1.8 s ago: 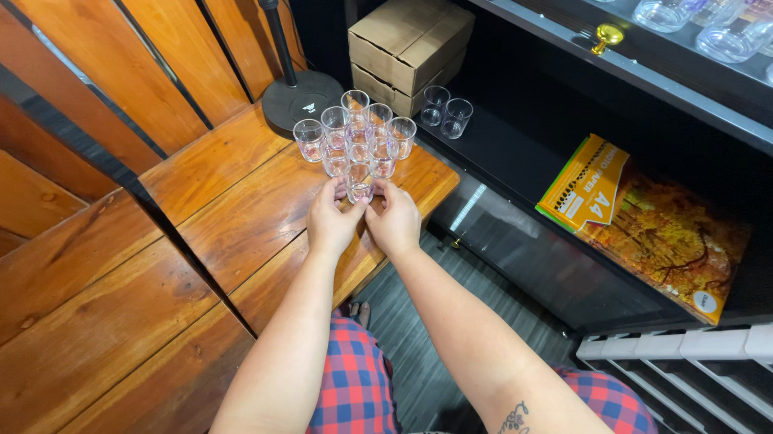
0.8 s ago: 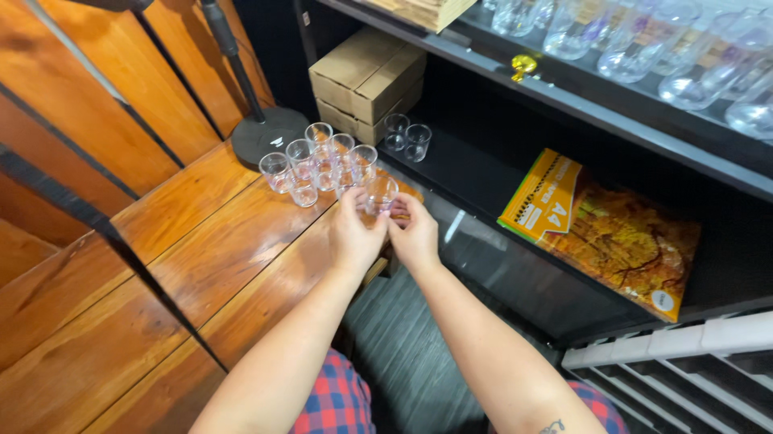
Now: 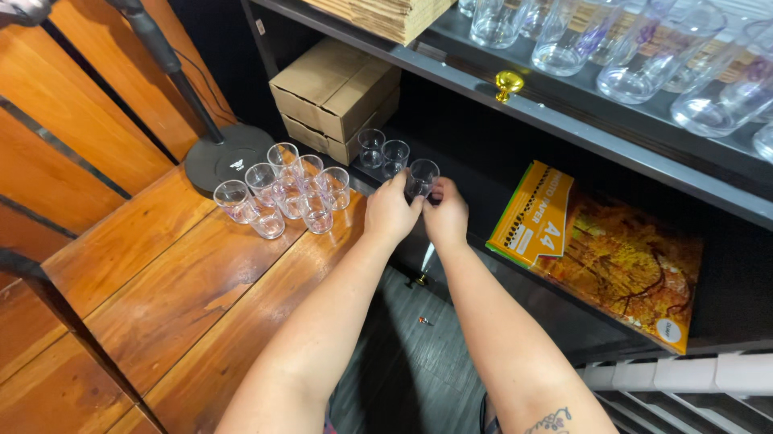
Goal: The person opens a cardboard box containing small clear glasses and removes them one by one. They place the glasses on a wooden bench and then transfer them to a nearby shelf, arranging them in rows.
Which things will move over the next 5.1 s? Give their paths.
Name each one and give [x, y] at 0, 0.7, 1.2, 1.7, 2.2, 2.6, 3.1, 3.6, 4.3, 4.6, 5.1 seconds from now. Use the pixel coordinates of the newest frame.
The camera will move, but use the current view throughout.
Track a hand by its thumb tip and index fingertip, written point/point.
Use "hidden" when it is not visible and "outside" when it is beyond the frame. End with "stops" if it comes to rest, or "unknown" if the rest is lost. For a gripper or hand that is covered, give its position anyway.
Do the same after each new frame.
left hand: [425, 202]/[412, 173] [419, 200]/[406, 180] [416, 203]/[403, 178] [397, 247]/[403, 236] [321, 248]/[315, 238] [310, 240]/[288, 219] [319, 239]/[294, 216] stops
right hand: [417, 199]/[433, 181] [416, 197]/[433, 178] [418, 197]/[437, 175] [399, 237]/[399, 227] [352, 258]/[354, 247] [325, 252]/[339, 224] [314, 247]/[326, 217] stops

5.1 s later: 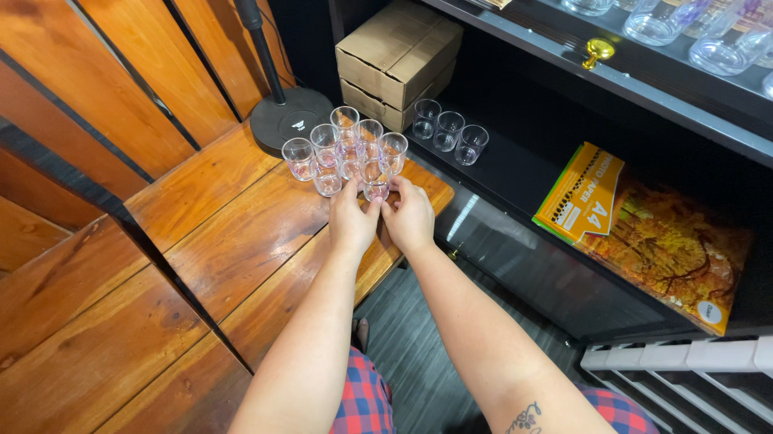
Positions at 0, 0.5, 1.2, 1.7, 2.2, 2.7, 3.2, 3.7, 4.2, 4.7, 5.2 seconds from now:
small clear shot glass: [376, 181] [381, 183] [475, 175] [499, 162] [496, 159] stops
left hand: [387, 200]/[364, 174] [396, 205]/[373, 177] [485, 200]/[469, 172] [509, 185]/[497, 169] [506, 181]/[495, 163] [502, 179]/[488, 163] [481, 207]/[479, 194] [407, 213]/[407, 206] [317, 193]/[303, 183] [322, 192]/[297, 177] [338, 197]/[310, 181]
right hand: [378, 209]/[391, 184] [386, 210]/[398, 184] [475, 201]/[492, 178] [501, 184]/[517, 166] [497, 179]/[513, 163] [495, 177]/[513, 159] [482, 200]/[487, 190] [411, 224]/[413, 217] [354, 213]/[359, 198] [329, 195]/[342, 179] [325, 204]/[335, 184]

